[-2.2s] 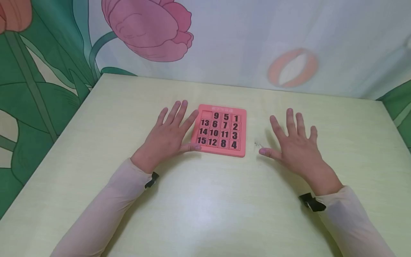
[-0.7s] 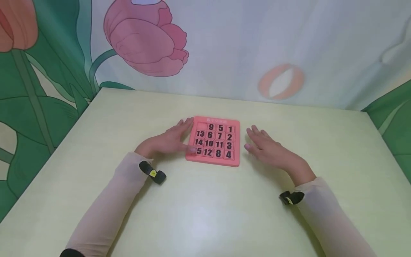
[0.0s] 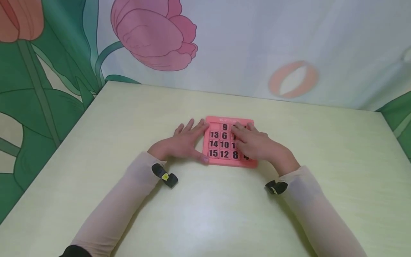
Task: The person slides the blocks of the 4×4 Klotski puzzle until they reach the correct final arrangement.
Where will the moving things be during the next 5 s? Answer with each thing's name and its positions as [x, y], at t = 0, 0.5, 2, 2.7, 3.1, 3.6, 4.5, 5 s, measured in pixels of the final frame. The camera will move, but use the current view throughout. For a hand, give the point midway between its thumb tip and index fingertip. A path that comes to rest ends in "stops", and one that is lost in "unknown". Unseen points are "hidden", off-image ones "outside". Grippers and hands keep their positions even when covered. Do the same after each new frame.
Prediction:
number 8 tile: [236, 155] hidden hidden hidden hidden hidden [241, 162] [230, 161]
right hand: [229, 134] [219, 145] [223, 147] [226, 163] [225, 156] [235, 165] [241, 167] [230, 168]

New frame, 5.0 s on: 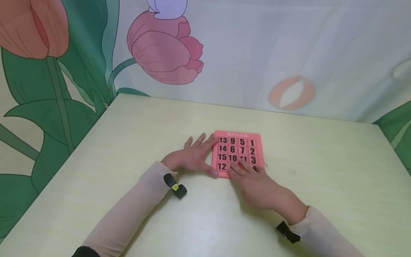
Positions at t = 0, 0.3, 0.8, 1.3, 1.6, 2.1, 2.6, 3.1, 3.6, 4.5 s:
number 3 tile: [254, 160] [254, 160] [254, 160] [254, 160] [254, 168] stops
number 5 tile: [242, 142] [242, 142] [242, 142] [242, 142] [242, 142] [242, 142] [242, 142] [242, 142] [242, 142] [251, 142]
number 9 tile: [232, 141] [232, 141] [232, 141] [232, 141] [232, 141] [232, 141] [232, 141] [232, 141] [232, 141] [241, 141]
right hand: [233, 174] [238, 176] [234, 179] [242, 169] [243, 176] [239, 158] [238, 165] [237, 159] [230, 150] [231, 147]

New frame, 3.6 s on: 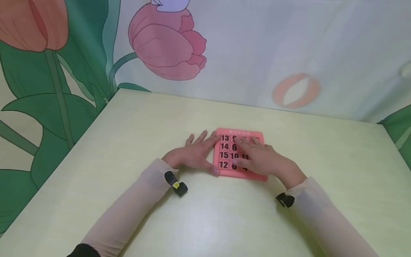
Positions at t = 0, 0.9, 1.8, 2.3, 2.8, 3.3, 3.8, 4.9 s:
number 13 tile: [225, 138] [225, 138] [235, 138] stops
number 14 tile: [225, 146] [225, 146] [225, 146] [224, 138] stops
number 15 tile: [224, 155] [224, 155] [224, 155] [224, 155] [224, 155] [224, 146] stops
number 12 tile: [223, 165] [223, 165] [223, 165] [223, 165] [223, 165] [223, 165] [224, 156] [224, 154]
number 8 tile: [234, 166] [234, 166] [234, 166] [234, 166] [234, 166] [234, 166] hidden [223, 164]
number 5 tile: [245, 140] [254, 141] stops
number 9 tile: [234, 138] [244, 139] hidden hidden [244, 139] stops
right hand: [232, 149] [234, 145] [232, 143] [224, 144] [225, 158] [228, 156] [232, 163] [234, 168]

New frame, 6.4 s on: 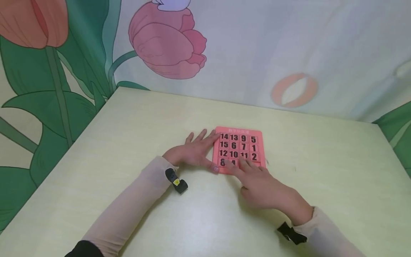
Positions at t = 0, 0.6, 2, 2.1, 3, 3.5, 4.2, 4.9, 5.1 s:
number 13 tile: [234, 137] [234, 137] [234, 137] [234, 137] [243, 138] hidden hidden hidden [243, 138]
number 14 tile: [224, 136] [224, 136] [224, 136] [224, 136] [224, 136] [233, 137] stops
number 15 tile: [223, 144] [223, 144] [223, 144] [223, 144] [223, 144] [223, 144] [224, 137] stops
number 12 tile: [223, 153] [223, 153] [223, 153] [223, 153] [223, 153] [223, 153] [223, 153] [223, 145] [223, 144]
number 2 tile: [254, 157] [255, 166] hidden hidden [254, 166] stops
number 9 tile: [243, 138] [243, 138] [244, 139] [244, 139] [253, 139] stops
right hand: [232, 169] [240, 174] [236, 148] [236, 145] [240, 142] [232, 142] [228, 141] [227, 150] [226, 155]

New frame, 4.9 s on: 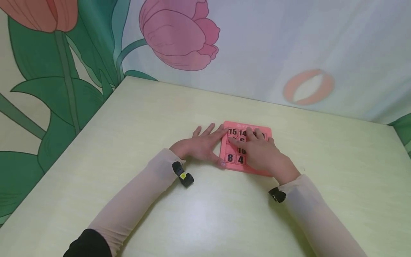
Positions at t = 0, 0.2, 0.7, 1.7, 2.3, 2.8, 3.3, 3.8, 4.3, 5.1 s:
number 8 tile: [230, 158] [230, 158] [231, 149] stops
number 3 tile: hidden hidden hidden [251, 162] [240, 160] stops
number 2 tile: [263, 164] [263, 164] [263, 164] [263, 164] [263, 164] [252, 162] stops
number 5 tile: hidden hidden hidden [263, 145] [263, 145] [263, 145] [263, 145] [262, 154] hidden hidden
number 9 tile: [263, 136] [263, 136] [263, 136] [263, 136] [263, 136] [263, 136] [263, 136] [263, 136] [263, 145] hidden
right hand: [235, 146] [234, 151] [238, 155] [240, 170] [239, 168] [239, 161] [244, 165] [241, 164] [238, 154] [237, 139]

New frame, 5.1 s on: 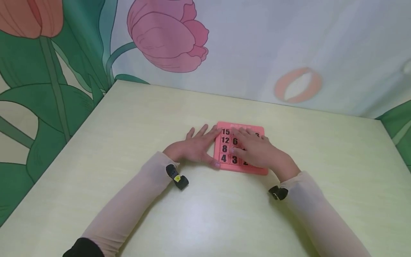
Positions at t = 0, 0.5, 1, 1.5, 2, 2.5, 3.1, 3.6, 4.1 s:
number 14 tile: [237, 133] [245, 133] stops
number 15 tile: [226, 132] [226, 132] [235, 132] stops
number 12 tile: [225, 141] [225, 141] [225, 141] [226, 136] [226, 131] stops
number 8 tile: [225, 149] [225, 149] [225, 149] [225, 149] [225, 141] stops
number 4 tile: [223, 158] [223, 158] [223, 158] [223, 158] [223, 158] [224, 155] [224, 147] stops
number 3 tile: [234, 160] [234, 160] [234, 160] [234, 160] [234, 160] [234, 159] [233, 158] [224, 157] [224, 157]
number 2 tile: [245, 161] [245, 161] [245, 161] [245, 161] hidden hidden hidden [244, 160] [235, 158]

